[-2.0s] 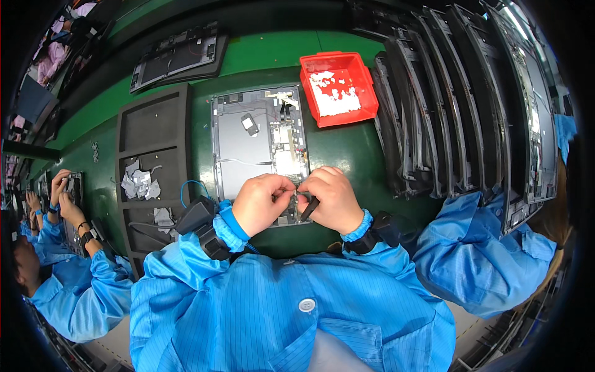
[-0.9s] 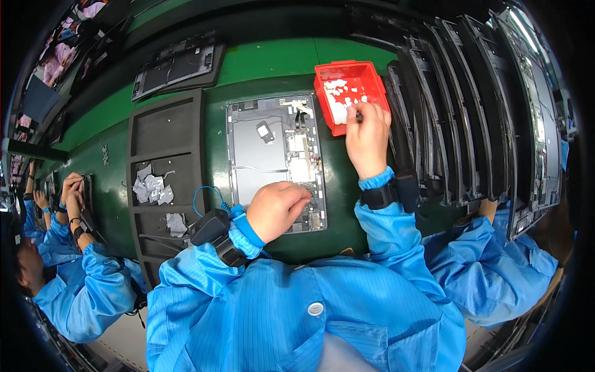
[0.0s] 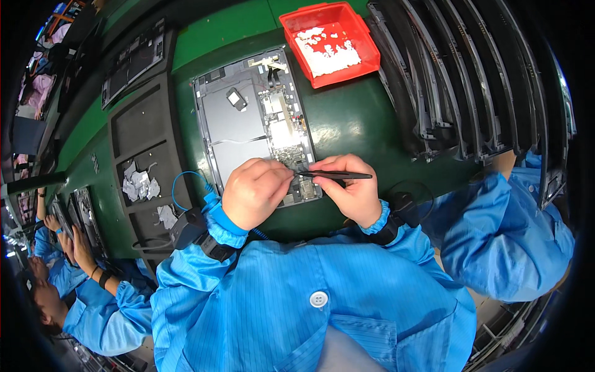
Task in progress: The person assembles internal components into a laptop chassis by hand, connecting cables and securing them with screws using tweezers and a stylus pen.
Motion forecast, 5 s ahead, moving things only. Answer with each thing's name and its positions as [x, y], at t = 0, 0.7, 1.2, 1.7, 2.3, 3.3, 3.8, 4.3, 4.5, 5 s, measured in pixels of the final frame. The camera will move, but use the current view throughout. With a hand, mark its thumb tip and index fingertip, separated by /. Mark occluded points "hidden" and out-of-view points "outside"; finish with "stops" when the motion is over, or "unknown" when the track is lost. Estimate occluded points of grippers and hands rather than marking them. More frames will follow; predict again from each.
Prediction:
black tweezers: [336, 175] [332, 185] [332, 186] [335, 190] [335, 197] [360, 170] [353, 154] [330, 120] [319, 120] [317, 123]
small gray module with cable: hidden hidden hidden hidden hidden hidden [121, 183] [198, 103] [237, 75] [250, 74]
left hand: [285, 180]/[289, 173] [285, 192]/[291, 178] [287, 195]/[292, 183] [287, 192]/[297, 175] [284, 192]/[296, 175] [161, 179]/[149, 182] [116, 188]/[114, 188] [182, 116]/[182, 97] [240, 83]/[233, 81] [257, 79]/[255, 69]
right hand: [316, 180]/[321, 170] [313, 184]/[326, 179] [313, 186]/[327, 180] [314, 188]/[325, 183] [314, 192]/[327, 187] [339, 170]/[351, 161] [334, 154]/[346, 143] [307, 119]/[318, 109] [300, 116]/[313, 109] [299, 117]/[313, 112]

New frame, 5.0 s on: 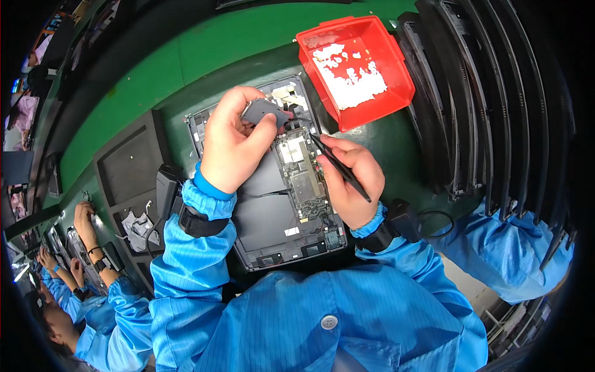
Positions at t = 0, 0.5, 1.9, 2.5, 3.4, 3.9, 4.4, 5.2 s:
black tweezers: [341, 168] [360, 155] [353, 161] [341, 175] [352, 167] [366, 153] [355, 168] [353, 168]
gray laptop chassis with circuit board: [268, 179] [268, 179] [268, 179] [268, 179] [268, 179] [220, 183] [100, 104] [72, 143]
gray laptop chassis with circuit board: hidden hidden hidden hidden outside outside outside [207, 3]
small gray module with cable: [264, 113] [270, 116] [277, 104] [281, 107] [282, 99] hidden hidden hidden
left hand: [271, 116]/[268, 102] [275, 122]/[271, 107] [283, 113]/[274, 91] [292, 132]/[269, 90] [220, 183]/[189, 152] [131, 140]/[153, 135] [101, 118]/[101, 123] [147, 23]/[149, 41]
right hand: [321, 160]/[337, 156] [343, 154]/[353, 145] [332, 152]/[346, 160] [321, 160]/[335, 166] [330, 158]/[341, 150] [356, 144]/[357, 140] [334, 163]/[352, 155] [336, 150]/[338, 135]

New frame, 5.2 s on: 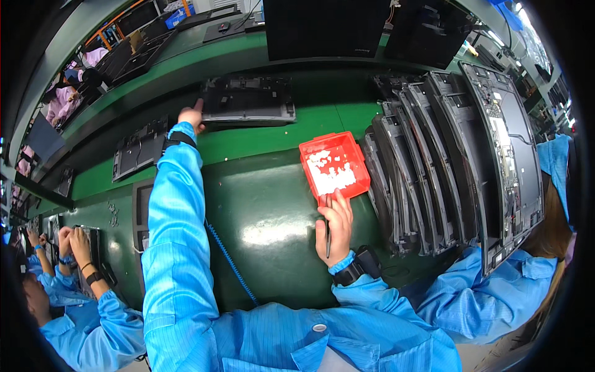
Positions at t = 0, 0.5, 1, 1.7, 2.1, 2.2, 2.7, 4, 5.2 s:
black tweezers: [328, 232] [345, 236] [343, 246] [309, 274] [334, 175] [342, 182] [330, 264] [322, 280] [335, 277]
gray laptop chassis with circuit board: [246, 100] [259, 221] [268, 231] stops
left hand: [200, 97]/[197, 111] [228, 163]/[225, 167] [292, 255]/[299, 250] [296, 260]/[299, 253] [299, 261]/[301, 254] [298, 262]/[301, 255] [292, 267]/[294, 263] [295, 280]/[298, 272] [169, 240]/[168, 228]
right hand: [318, 221]/[320, 209] [336, 219]/[340, 206] [327, 241]/[327, 239] [308, 259]/[309, 259] [341, 184]/[342, 177] [340, 183]/[343, 177] [315, 269]/[321, 260] [310, 277]/[316, 273] [323, 275]/[333, 273]

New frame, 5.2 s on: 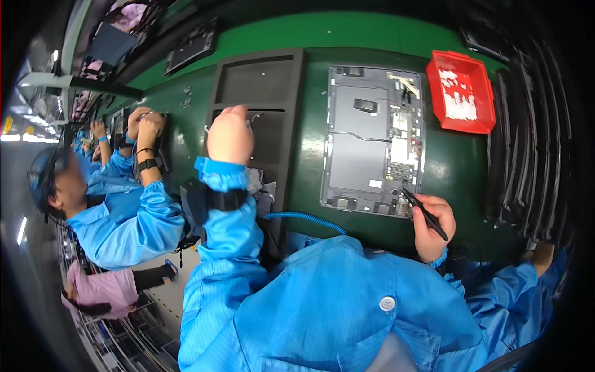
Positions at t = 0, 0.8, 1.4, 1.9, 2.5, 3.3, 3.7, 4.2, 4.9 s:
black tweezers: [425, 214] [432, 194] [434, 169] [422, 150] [435, 144] [436, 147] [436, 147] [427, 153] [425, 156]
small gray module with cable: hidden [213, 140] [358, 75] [387, 78] [392, 84] [393, 90] stops
left hand: [247, 126]/[249, 112] [213, 129]/[210, 119] [361, 83]/[364, 74] [391, 87]/[391, 72] [396, 93]/[394, 75] [393, 100]/[388, 84] [397, 100]/[389, 82] [394, 102]/[386, 83] [397, 117]/[385, 81]
right hand: [413, 207]/[426, 209] [420, 189]/[429, 183] [416, 160]/[427, 152] [410, 140]/[423, 139] [420, 140]/[431, 135] [423, 136]/[430, 138] [424, 135]/[431, 137] [414, 137]/[424, 140] [412, 139]/[424, 143]

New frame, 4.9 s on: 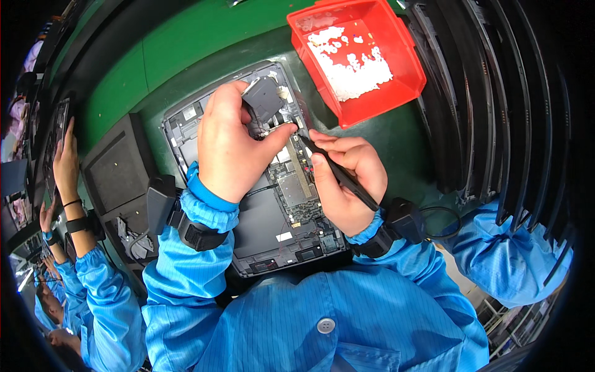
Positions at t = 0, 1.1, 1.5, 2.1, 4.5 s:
black tweezers: [339, 173] [337, 158] [342, 152] [347, 151] [368, 178]
gray laptop chassis with circuit board: [257, 175] [257, 175] [256, 180] [116, 75] [55, 156]
left hand: [284, 130]/[247, 94] [274, 127]/[237, 79] [202, 179]/[179, 162] [79, 102]/[85, 98] [310, 187]/[319, 182]
right hand: [314, 157]/[332, 157] [313, 148]/[326, 146] [318, 147]/[321, 135] [336, 139]/[340, 137] [348, 171]/[348, 169]

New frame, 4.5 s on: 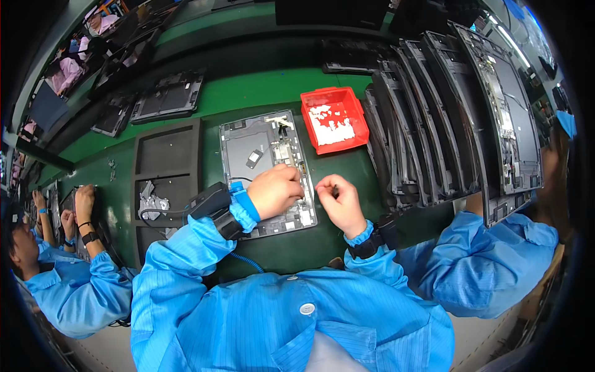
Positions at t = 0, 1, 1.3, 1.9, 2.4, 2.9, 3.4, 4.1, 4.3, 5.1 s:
black tweezers: [334, 193] [321, 202] [314, 219] [336, 132] [334, 211] [328, 215] [323, 220] [329, 223] stops
left hand: [295, 197]/[301, 194] [290, 201]/[293, 199] [293, 207]/[297, 202] [298, 206]/[298, 200] [290, 210]/[292, 204] [291, 214]/[292, 208] [292, 229]/[295, 219] [292, 227]/[298, 218] [293, 227]/[299, 218] [276, 215]/[281, 210]
right hand: [321, 186]/[320, 185] [307, 206]/[310, 202] [303, 207]/[307, 204] [333, 137]/[337, 131] [318, 212]/[324, 202] [310, 215]/[316, 209] [309, 216]/[317, 213] [312, 219]/[322, 215] stops

